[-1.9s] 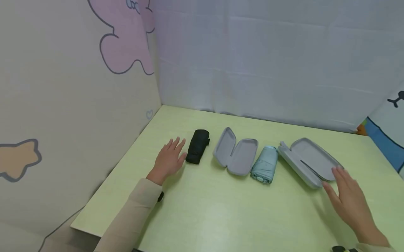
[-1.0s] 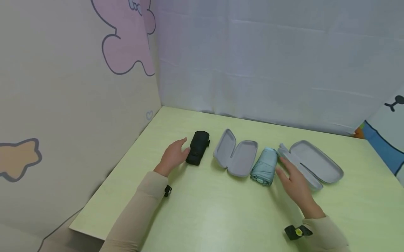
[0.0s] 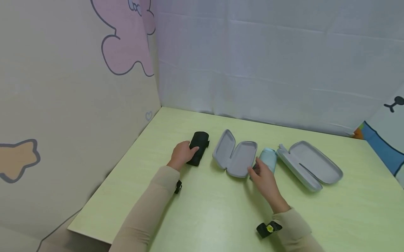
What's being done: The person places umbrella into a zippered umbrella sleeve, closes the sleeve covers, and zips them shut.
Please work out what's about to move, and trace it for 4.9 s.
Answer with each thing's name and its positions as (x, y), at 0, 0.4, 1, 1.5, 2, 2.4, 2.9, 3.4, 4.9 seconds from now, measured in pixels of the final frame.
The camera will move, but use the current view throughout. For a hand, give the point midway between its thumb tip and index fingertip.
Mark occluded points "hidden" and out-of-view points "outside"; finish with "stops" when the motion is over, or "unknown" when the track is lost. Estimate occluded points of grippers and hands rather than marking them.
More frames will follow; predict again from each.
black folded umbrella: (198, 148) (198, 148) (198, 148) (199, 148) (197, 148) (197, 145) (196, 142) (200, 139) (218, 141)
left hand: (193, 145) (194, 149) (193, 147) (195, 148) (193, 147) (194, 145) (195, 142) (199, 139) (216, 140)
right hand: (252, 163) (249, 164) (247, 164) (245, 166) (244, 168) (246, 164) stops

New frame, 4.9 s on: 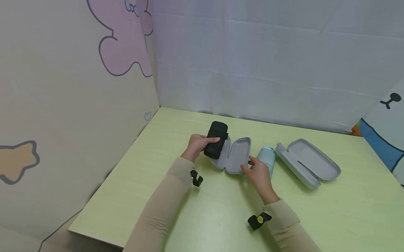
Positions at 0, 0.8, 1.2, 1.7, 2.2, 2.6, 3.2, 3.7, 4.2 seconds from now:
black folded umbrella: (216, 140) (217, 145) (217, 147) (218, 148) stops
left hand: (214, 139) (216, 144) (217, 147) (217, 150) (217, 147) (216, 147) (216, 149) (212, 144) (208, 148)

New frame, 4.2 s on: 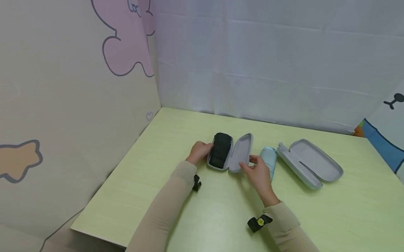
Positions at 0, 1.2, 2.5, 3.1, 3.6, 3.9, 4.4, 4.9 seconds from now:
beige zippered umbrella case with grey lining: (230, 153) (228, 152) (226, 151) (224, 150) stops
right hand: (244, 160) (240, 158) (233, 155) (230, 155) (227, 155) (224, 156) (220, 157) (218, 161)

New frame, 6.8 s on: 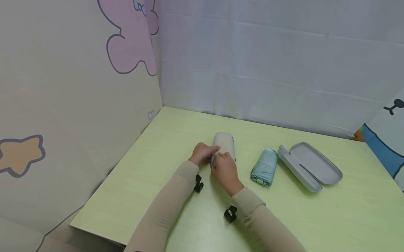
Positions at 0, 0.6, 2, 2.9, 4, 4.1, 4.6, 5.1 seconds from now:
left hand: (215, 150) (216, 149) (223, 143) (224, 145) (223, 146) (223, 146) (224, 148) (225, 149)
right hand: (213, 164) (235, 154) (233, 154) (233, 156) (238, 160) stops

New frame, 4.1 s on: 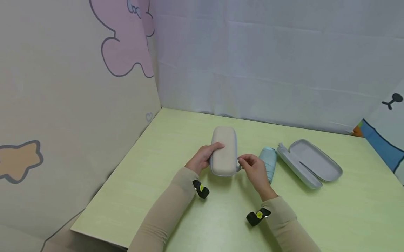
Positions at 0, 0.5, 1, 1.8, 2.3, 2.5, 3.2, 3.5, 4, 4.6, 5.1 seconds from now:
beige zippered umbrella case with grey lining: (223, 151) (225, 153) (225, 154) (226, 156) (226, 156) (226, 156) (227, 158) stops
left hand: (222, 146) (223, 148) (224, 149) (225, 151) (226, 152) stops
right hand: (238, 159) (239, 159) (240, 159) (242, 157) (243, 156) (243, 156) (243, 155) (242, 155) (241, 156) (243, 155) (244, 154)

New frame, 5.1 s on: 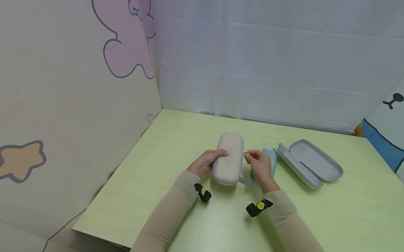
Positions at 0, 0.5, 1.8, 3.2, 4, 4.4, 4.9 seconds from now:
beige zippered umbrella case with grey lining: (229, 159) (229, 159) (230, 160) (231, 164) (231, 167) (230, 170) hidden
left hand: (228, 154) (228, 154) (228, 155) (230, 158) (231, 163) (230, 166) unknown
right hand: (244, 154) (245, 153) (246, 150) (250, 147) (251, 146) (243, 150) unknown

